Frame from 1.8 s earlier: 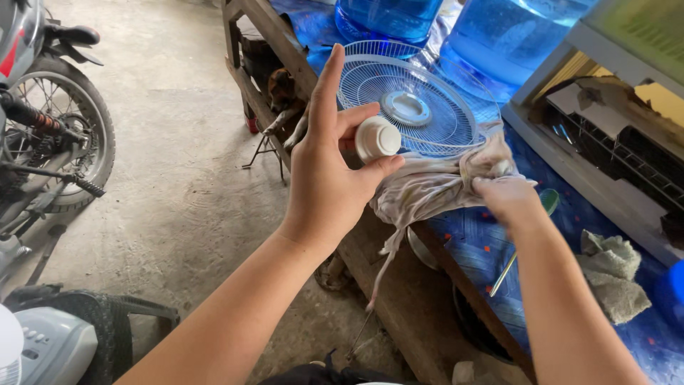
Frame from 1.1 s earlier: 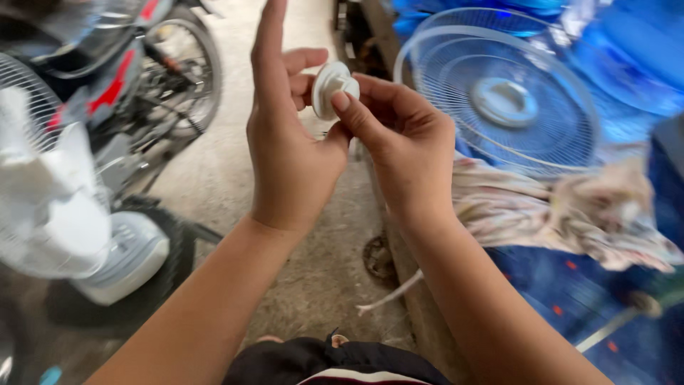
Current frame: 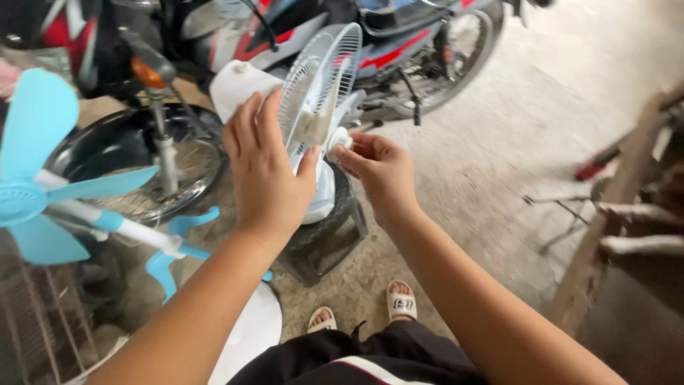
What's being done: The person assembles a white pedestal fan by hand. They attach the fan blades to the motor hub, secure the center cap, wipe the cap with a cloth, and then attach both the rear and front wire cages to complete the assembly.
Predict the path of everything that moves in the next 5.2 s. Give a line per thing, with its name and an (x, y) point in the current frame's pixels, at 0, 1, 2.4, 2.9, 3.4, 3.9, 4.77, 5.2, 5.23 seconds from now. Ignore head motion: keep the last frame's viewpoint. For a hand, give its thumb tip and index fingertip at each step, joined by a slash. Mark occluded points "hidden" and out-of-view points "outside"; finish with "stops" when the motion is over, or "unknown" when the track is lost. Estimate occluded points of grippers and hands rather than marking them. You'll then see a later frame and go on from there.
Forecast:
white plastic blade cap: (340, 142) (322, 145) (331, 129) (324, 140) (333, 138) (327, 140) stops
white fan blade propeller: (318, 130) (318, 130) (301, 133) (300, 134) (305, 138) stops
left hand: (312, 152)/(276, 93) (272, 128)/(255, 82) (326, 123)/(331, 135) (322, 129)/(324, 139) (320, 137)/(325, 150) (305, 139)/(312, 156) (290, 136)/(309, 142) stops
right hand: (340, 151)/(345, 138) (332, 146)/(323, 144) (325, 144)/(340, 120) (334, 132)/(331, 142) (330, 148)/(337, 139) (333, 137)/(330, 139) (330, 139)/(333, 137) (330, 138)/(325, 148) (329, 139)/(326, 146)

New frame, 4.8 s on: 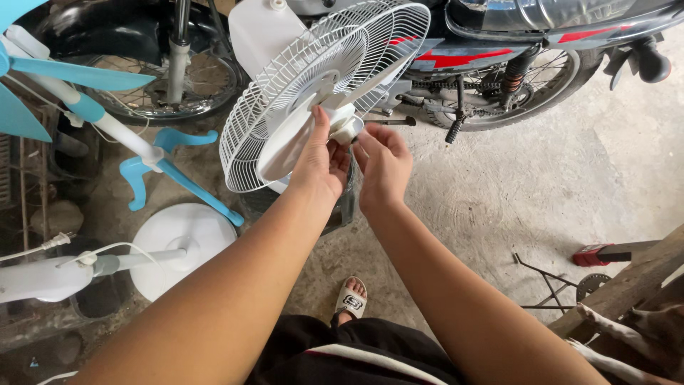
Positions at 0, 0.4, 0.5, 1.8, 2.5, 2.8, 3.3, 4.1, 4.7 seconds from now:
right hand: (356, 133)/(361, 132) (357, 131)/(347, 138) (356, 131)/(349, 137) (335, 142)/(352, 130) (334, 142)/(350, 137) (356, 128)/(345, 141) (367, 129)/(364, 137) (359, 128)/(349, 139) (358, 131)/(351, 137)

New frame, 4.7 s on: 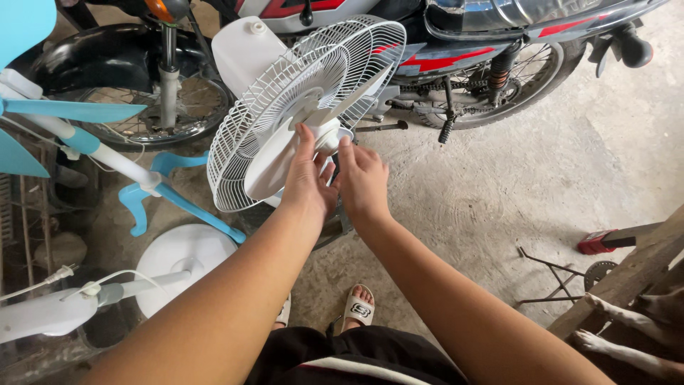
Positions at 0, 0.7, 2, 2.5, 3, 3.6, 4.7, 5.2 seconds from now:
white plastic blade cap: (337, 140) (328, 143) (324, 146) (324, 146) (321, 145) (326, 143) (325, 147) (325, 149)
left hand: (299, 126)/(314, 136) (293, 128)/(308, 139) (288, 134)/(318, 140) (289, 136)/(321, 142) (286, 139)/(318, 139) (290, 139)/(322, 140) (292, 140)/(325, 146) (296, 144)/(318, 142)
right hand: (345, 143)/(340, 148) (341, 140)/(331, 149) (334, 136)/(325, 142) (327, 147)/(332, 147) (322, 157)/(332, 146) (327, 143)/(334, 144) (329, 146)/(328, 146) (324, 158)/(334, 152)

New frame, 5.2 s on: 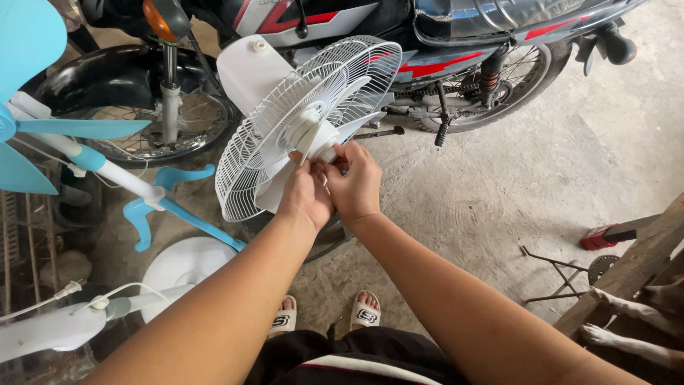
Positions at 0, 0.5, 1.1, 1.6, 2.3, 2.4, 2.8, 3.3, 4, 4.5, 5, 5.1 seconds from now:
white plastic blade cap: (328, 153) (328, 155) (312, 163) (324, 153) (329, 156) (331, 152) (335, 146) (326, 203) stops
front wire fan grille with logo: hidden hidden hidden hidden hidden hidden hidden outside outside hidden (619, 275) (544, 248)
white fan blade propeller: (314, 137) (313, 142) (313, 142) (313, 142) (316, 134) (311, 134) (317, 131) (308, 217) stops
left hand: (298, 149)/(319, 146) (317, 198)/(314, 216) (296, 230)/(292, 248) (313, 209)/(300, 218) (326, 143)/(326, 149) (326, 140)/(325, 142) (332, 141)/(332, 142) (432, 178)/(442, 192) outside outside (478, 149)/(460, 151) (460, 143)/(439, 146)
right hand: (327, 162)/(337, 156) (345, 150)/(341, 153) (334, 153)/(335, 148) (344, 138)/(335, 142) (344, 139)/(334, 152) (341, 135)/(334, 144) (346, 137)/(336, 151) (436, 197)/(432, 187) outside unknown

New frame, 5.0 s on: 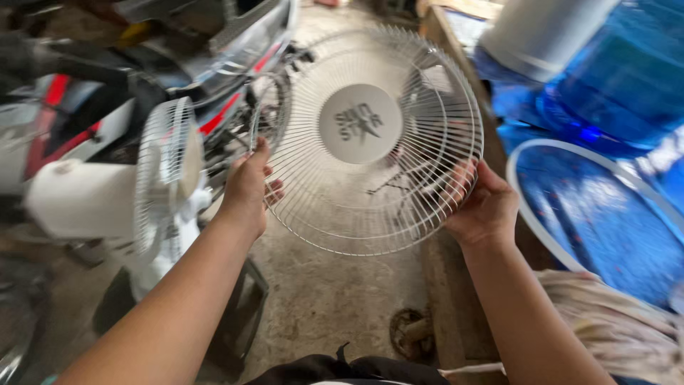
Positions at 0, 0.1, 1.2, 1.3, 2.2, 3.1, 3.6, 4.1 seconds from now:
stained whitish cloth rag: (609, 326) (609, 326) (609, 326) (609, 326) (652, 256) (388, 104) (395, 261) (627, 253)
front wire fan grille with logo: (366, 139) (336, 157) (289, 183) (324, 186) (401, 201) (350, 197) (361, 181) (370, 188)
left hand: (262, 140)/(262, 155) (246, 141)/(243, 157) (250, 147)/(256, 187) (300, 145)/(296, 186) (384, 152)/(387, 185) (313, 131)/(325, 165) (324, 124)/(337, 157) (340, 135)/(350, 165)
right hand: (483, 161)/(471, 159) (442, 174)/(416, 176) (339, 193)/(334, 190) (393, 187)/(386, 187) outside (377, 113)/(370, 91) (402, 192)/(382, 207) (603, 267)/(611, 266)

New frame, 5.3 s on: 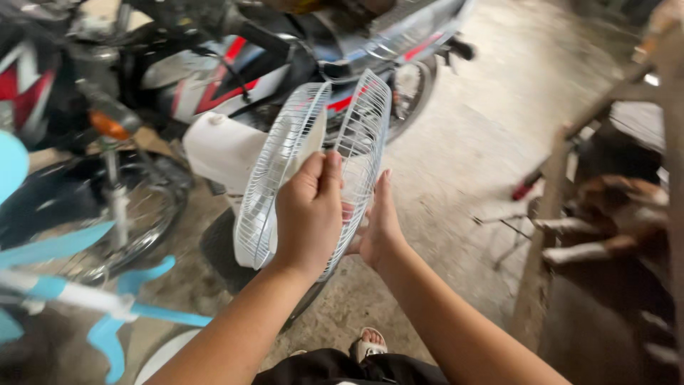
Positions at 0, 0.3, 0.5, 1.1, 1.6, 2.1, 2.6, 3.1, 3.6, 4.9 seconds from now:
front wire fan grille with logo: (355, 171) (340, 154) (326, 147) (325, 143) (325, 145) (324, 149) (324, 149) (325, 152) (334, 157) (578, 219)
left hand: (336, 151)/(343, 180) (323, 153)/(322, 174) (301, 150)/(294, 156) (297, 151)/(289, 149) (302, 143)/(295, 139) (303, 138)/(294, 142) (304, 137)/(295, 143) (306, 138)/(296, 143) (315, 142)/(306, 152) (571, 155)/(564, 175)
right hand: (389, 174)/(369, 181) (359, 160)/(316, 167) (347, 152)/(326, 169) (340, 154)/(319, 170) (345, 155)/(326, 171) (344, 153)/(324, 170) (346, 154)/(324, 173) (346, 156)/(327, 173) (353, 160)/(330, 174) outside

